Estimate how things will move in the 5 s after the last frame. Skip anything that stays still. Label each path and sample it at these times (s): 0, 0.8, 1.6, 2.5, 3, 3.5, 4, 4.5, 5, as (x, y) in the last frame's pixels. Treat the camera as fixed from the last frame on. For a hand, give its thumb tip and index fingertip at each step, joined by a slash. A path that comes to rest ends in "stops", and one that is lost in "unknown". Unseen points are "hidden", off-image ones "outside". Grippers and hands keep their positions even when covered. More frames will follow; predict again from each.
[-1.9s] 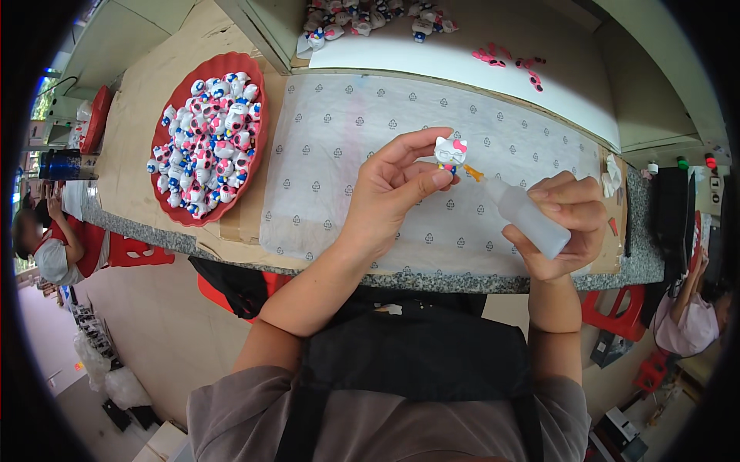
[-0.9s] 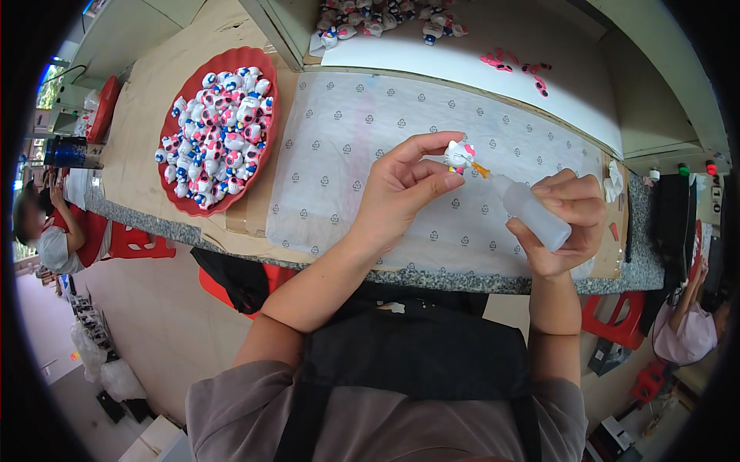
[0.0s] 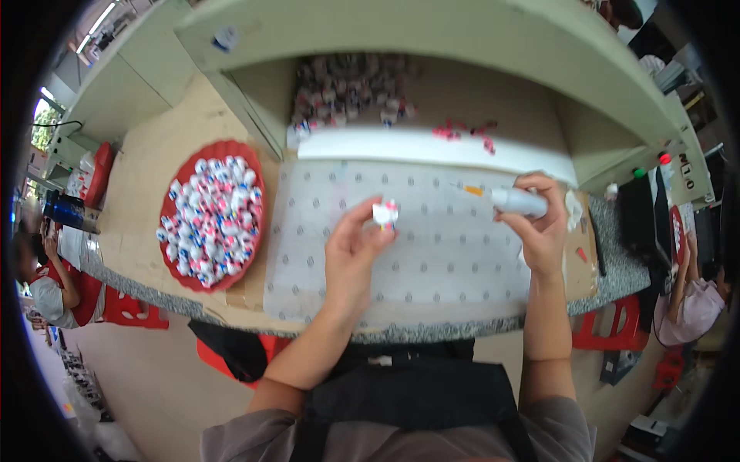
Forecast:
translucent glue bottle with orange needle tip: (517, 201) (499, 178) (473, 235) (468, 243) (472, 246) (480, 248) (443, 271) (465, 236) (517, 216)
white cat figurine with pink bow: (385, 214) (402, 214) (420, 235) (426, 246) (428, 247) (435, 248) (396, 276) hidden hidden
tiny pink sunglasses: hidden (459, 183) (422, 242) hidden hidden hidden hidden hidden hidden
left hand: (393, 233)/(382, 200) (405, 234)/(396, 200) (420, 253)/(418, 222) (420, 259)/(423, 236) (421, 259)/(424, 233) (425, 258)/(427, 239) (375, 281)/(376, 267) (398, 132)/(388, 109) (420, 228)/(415, 196)
right hand: (501, 220)/(514, 189) (463, 181)/(465, 175) (432, 247)/(440, 238) (428, 260)/(427, 235) (433, 257)/(428, 235) (438, 258)/(436, 239) (411, 287)/(401, 254) (451, 251)/(453, 218) (505, 231)/(526, 206)

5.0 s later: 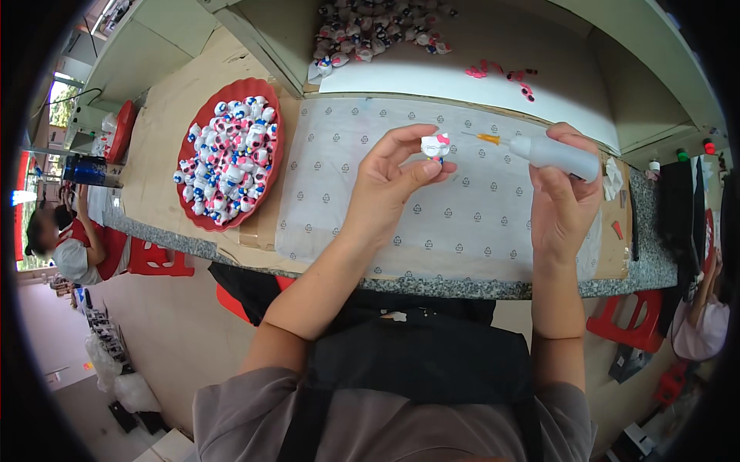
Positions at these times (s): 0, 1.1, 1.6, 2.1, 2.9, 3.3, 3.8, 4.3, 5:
translucent glue bottle with orange needle tip: (552, 155) (504, 210) (508, 212) (506, 214) (533, 99) (486, 83) (528, 145) (499, 173) (496, 185)
white cat figurine with pink bow: (436, 147) hidden (440, 161) (440, 165) (383, 134) (380, 134) (412, 142) (443, 164) (451, 184)
tiny pink sunglasses: hidden hidden hidden hidden hidden hidden (488, 128) (445, 174) hidden
right hand: (536, 171)/(562, 146) (469, 223)/(510, 195) (473, 225)/(515, 200) (472, 229)/(513, 201) (518, 110)/(519, 83) (485, 90)/(487, 74) (490, 140)/(496, 136) (457, 180)/(464, 171) (450, 197)/(455, 172)

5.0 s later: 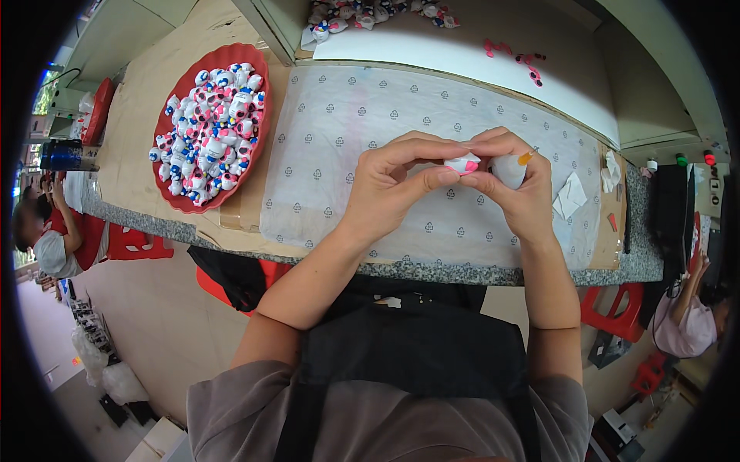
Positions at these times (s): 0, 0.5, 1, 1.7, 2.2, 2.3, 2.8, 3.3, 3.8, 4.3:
translucent glue bottle with orange needle tip: (510, 169) (514, 167) (522, 181) (505, 165) (504, 160) (491, 156) (271, 65) (249, 85) (286, 83) (304, 111)
white cat figurine with pink bow: (462, 164) (465, 158) (479, 184) hidden hidden hidden (215, 83) (210, 100) (232, 113) (252, 134)
left hand: (452, 176)/(461, 147) (457, 173)/(466, 143) (469, 201)/(478, 180) (183, 160)/(175, 148) (218, 102)/(208, 90) (225, 106)/(213, 91) (213, 105)/(204, 71) (214, 121)/(200, 89) (227, 128)/(222, 101) (256, 150)/(255, 118)
right hand: (460, 179)/(467, 152) (469, 174)/(472, 149) (478, 197)/(487, 172) (470, 179)/(465, 149) (467, 171)/(464, 144) (453, 171)/(449, 142) (231, 86)/(233, 65) (221, 98)/(219, 92) (238, 117)/(241, 105) (262, 150)/(267, 127)

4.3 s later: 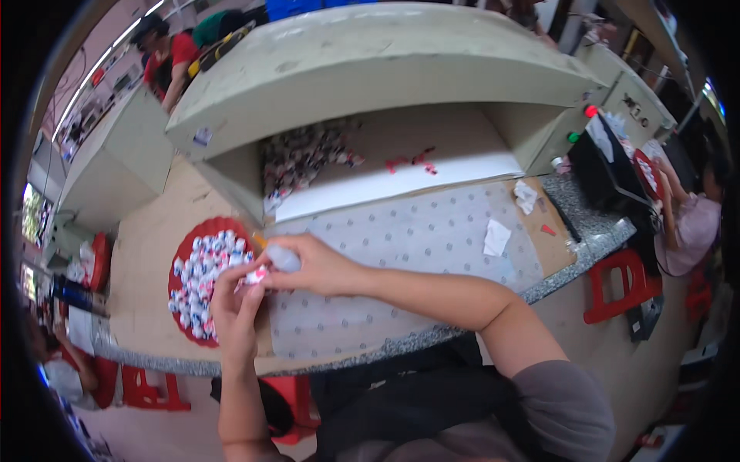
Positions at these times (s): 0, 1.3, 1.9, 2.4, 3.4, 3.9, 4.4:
translucent glue bottle with orange needle tip: (282, 258) (442, 199) (432, 247) (433, 260) (438, 263) stops
white cat figurine with pink bow: hidden (356, 247) (364, 240) (371, 247) (375, 250) (374, 248) (381, 250)
left hand: (259, 287)/(253, 268) (360, 249)/(355, 232) (372, 257)/(356, 226) (378, 263)/(365, 231) (381, 265)/(369, 234) (381, 264)/(369, 233) (387, 267)/(375, 234)
right hand: (264, 285)/(262, 272) (436, 207)/(440, 190) (417, 269)/(440, 233) (416, 281)/(437, 247) stops

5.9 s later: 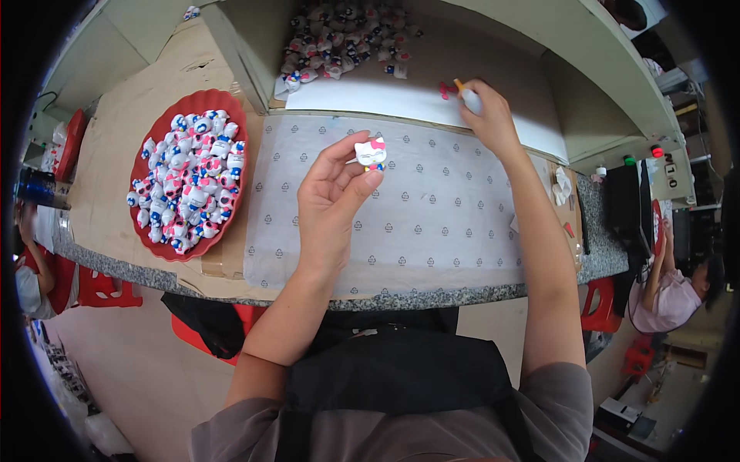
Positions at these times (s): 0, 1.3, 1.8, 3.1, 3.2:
translucent glue bottle with orange needle tip: (471, 100) (482, 181) (473, 187) (467, 189) (466, 190)
white cat figurine with pink bow: (371, 154) (400, 168) (413, 181) (423, 187) (422, 188)
tiny pink sunglasses: hidden (436, 182) (415, 192) (423, 197) (422, 198)
left hand: (379, 175)/(364, 134) (405, 189)/(394, 150) (409, 202)/(411, 166) (416, 200)/(422, 172) (415, 201)/(421, 172)
right hand: (466, 109)/(463, 93) (441, 189)/(447, 176) (428, 195)/(433, 187) (427, 206)/(425, 181) (427, 206)/(424, 180)

